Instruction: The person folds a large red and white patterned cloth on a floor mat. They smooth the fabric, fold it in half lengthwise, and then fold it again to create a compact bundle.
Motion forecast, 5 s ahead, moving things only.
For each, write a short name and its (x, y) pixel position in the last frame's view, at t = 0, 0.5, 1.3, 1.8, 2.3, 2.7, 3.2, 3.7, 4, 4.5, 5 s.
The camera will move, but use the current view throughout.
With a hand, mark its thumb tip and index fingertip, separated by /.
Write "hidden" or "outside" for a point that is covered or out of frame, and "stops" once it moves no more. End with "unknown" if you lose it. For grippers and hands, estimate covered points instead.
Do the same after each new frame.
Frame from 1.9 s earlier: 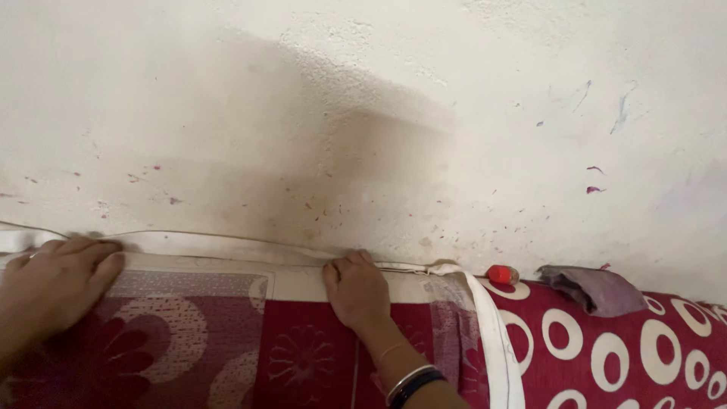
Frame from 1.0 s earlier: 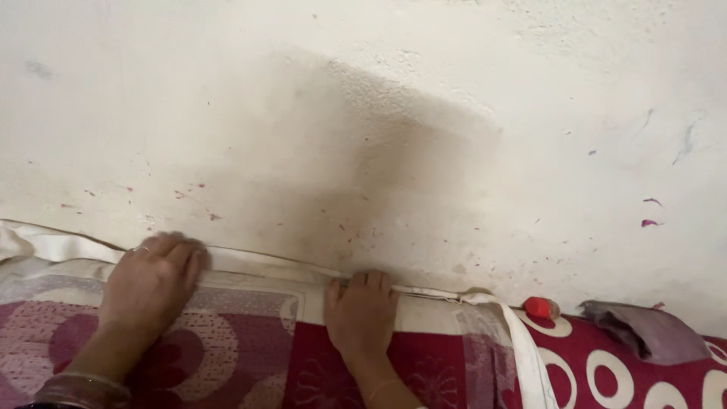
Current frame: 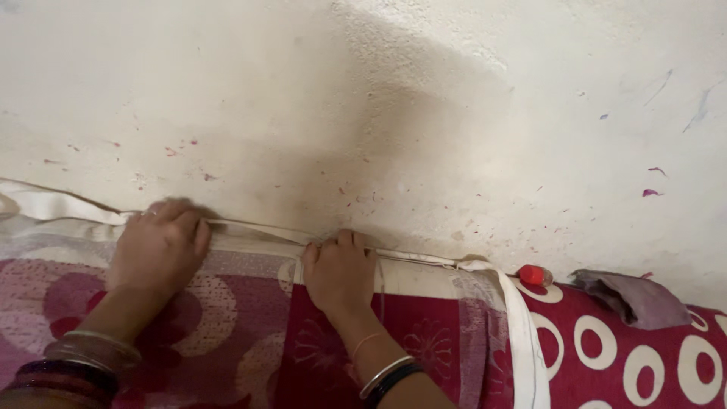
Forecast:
red and white floral cloth: (273, 324) (261, 323) (159, 309) (136, 315) (114, 307) (123, 302) (130, 305) (142, 304) (139, 305) (133, 314) (146, 318)
left hand: (208, 221)/(198, 223) (204, 222)/(186, 239) (105, 203)/(116, 207) (81, 196)/(85, 202) (53, 189)/(22, 200) outside outside outside outside outside outside
right hand: (313, 245)/(328, 255) (286, 251)/(292, 245) (263, 226)/(280, 235) (157, 225)/(207, 255) (169, 217)/(208, 237) (184, 220)/(221, 236) (185, 219)/(220, 240) (186, 228)/(221, 246) (185, 228)/(221, 246) (189, 234)/(224, 246) (201, 235)/(233, 247)

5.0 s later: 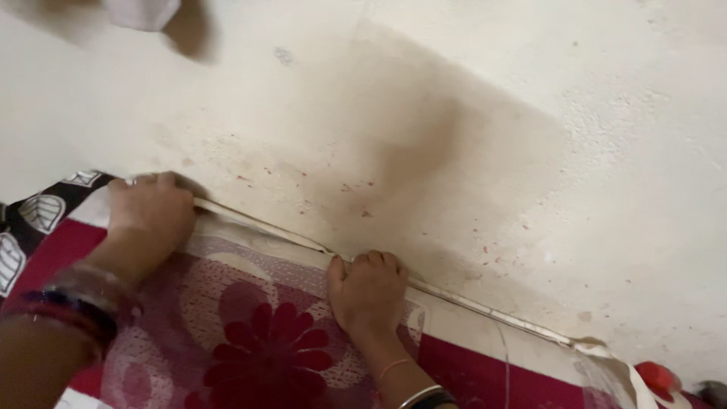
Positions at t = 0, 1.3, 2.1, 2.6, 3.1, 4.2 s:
red and white floral cloth: (278, 324) (328, 330) (321, 346) (315, 384) (314, 376) (324, 380)
left hand: (183, 219)/(172, 210) (282, 237)/(269, 236) (316, 273)/(305, 276) (308, 269)/(304, 270) (257, 251)/(256, 248) (358, 314)/(331, 297)
right hand: (338, 257)/(357, 272) (341, 259)/(360, 277) (332, 270)/(346, 285) (324, 278)/(338, 286) (459, 335)/(456, 317) (446, 336)/(453, 339)

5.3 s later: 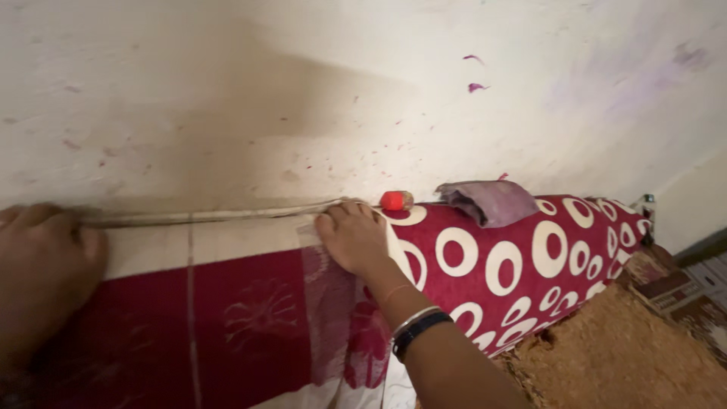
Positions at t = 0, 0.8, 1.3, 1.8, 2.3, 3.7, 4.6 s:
red and white floral cloth: (216, 312) (258, 294) (208, 286) (194, 269) (204, 270) (163, 295) (142, 301)
small bottle with red cap: (396, 201) (396, 201) (396, 201) (396, 201) (396, 201) (316, 187) (311, 190)
left hand: (74, 236)/(72, 245) (224, 263)/(224, 245) (297, 224)/(269, 219) (279, 203)/(269, 200) (289, 201)/(276, 196) (294, 212)/(286, 194) (71, 221)/(50, 190)
right hand: (324, 218)/(328, 211) (328, 210)/(333, 209) (320, 207)/(327, 205) (294, 183)/(307, 194) (308, 185)/(314, 196) (306, 192)/(316, 172) (299, 196)/(318, 176)

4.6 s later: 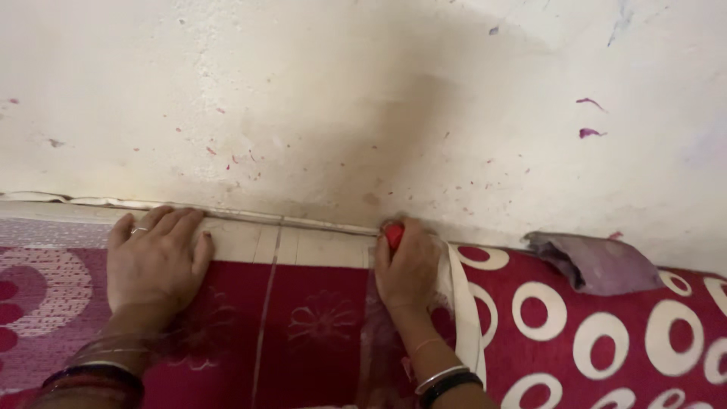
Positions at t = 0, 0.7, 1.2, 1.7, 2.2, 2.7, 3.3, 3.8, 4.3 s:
red and white floral cloth: (239, 312) (232, 304) (221, 308) (221, 316) (281, 312) (292, 298) (315, 334) (344, 335) (330, 337)
small bottle with red cap: (393, 232) (251, 218) stops
left hand: (205, 236)/(195, 211) (191, 236)/(184, 217) (178, 239)/(175, 221) (176, 234)/(175, 215) (185, 230)/(182, 216) (190, 215)/(190, 201) (360, 258)/(345, 248) (353, 261)/(339, 259) (351, 256)/(333, 254)
right hand: (380, 236)/(399, 220) (258, 230)/(269, 216) (332, 286)/(357, 254) (450, 312)/(473, 309) (489, 227)/(488, 223) (466, 245)/(468, 243) (458, 256)/(460, 258) (456, 251)/(457, 255) (456, 247)/(451, 251)

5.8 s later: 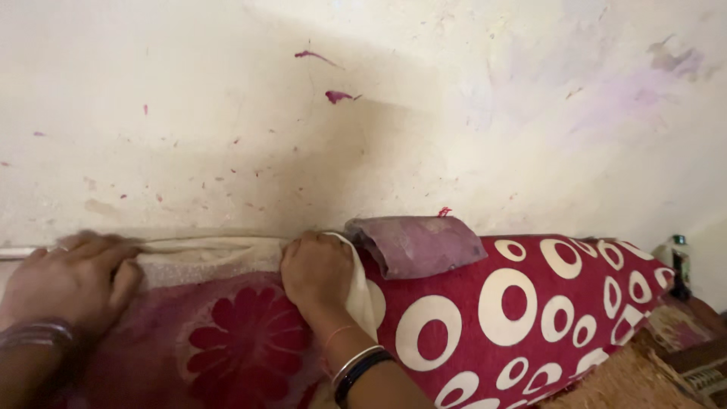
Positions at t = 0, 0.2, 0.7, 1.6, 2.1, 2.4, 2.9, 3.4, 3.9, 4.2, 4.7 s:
red and white floral cloth: (199, 324) (199, 324) (212, 329) (219, 332) (199, 337) (201, 347) (206, 341) (209, 334) (187, 342) (188, 346) (119, 359)
purple fabric pouch: (417, 245) (417, 245) (417, 245) (417, 245) (417, 245) (417, 245) (425, 238) (433, 236) (413, 239) (403, 220) (323, 212)
left hand: (134, 257)/(126, 249) (135, 246)/(127, 242) (130, 249)/(133, 242) (242, 247)/(200, 237) (233, 245)/(205, 227) (227, 239)/(205, 225) (221, 239)/(200, 227) (224, 237)/(202, 225) (222, 243)/(200, 231) (221, 245)/(194, 231) (218, 246)/(192, 233)
right hand: (296, 238)/(305, 247) (299, 233)/(307, 242) (299, 229)/(306, 239) (285, 229)/(300, 234) (287, 222)/(299, 220) (279, 236)/(282, 226) (395, 248)/(387, 242) (417, 257)/(428, 260) (421, 245)/(429, 245) (391, 201)/(368, 212) (277, 231)/(281, 229)

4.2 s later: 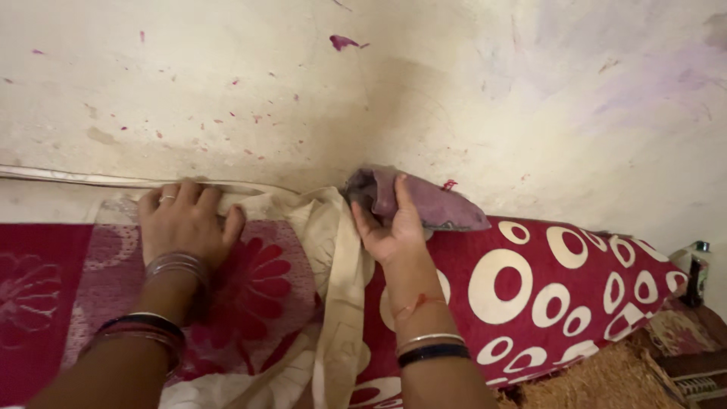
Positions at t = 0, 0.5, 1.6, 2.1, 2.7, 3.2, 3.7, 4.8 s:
red and white floral cloth: (199, 295) (136, 298) (109, 305) (109, 305) (109, 305) (109, 305) (145, 305) (229, 297)
purple fabric pouch: (417, 202) (334, 182) (349, 202) (307, 193) (86, 177) (54, 187) stops
left hand: (236, 204)/(213, 189) (233, 205)/(210, 190) (55, 222)/(11, 201) (45, 230)/(7, 213) (54, 225)/(16, 215) (28, 238)/outside (49, 226)/(17, 214) outside
right hand: (405, 180)/(382, 191) (290, 195)/(294, 195) (296, 198)/(296, 205) (243, 195)/(251, 203) outside (191, 267)/(201, 264) (350, 327)/(372, 333) (384, 229)/(404, 209)

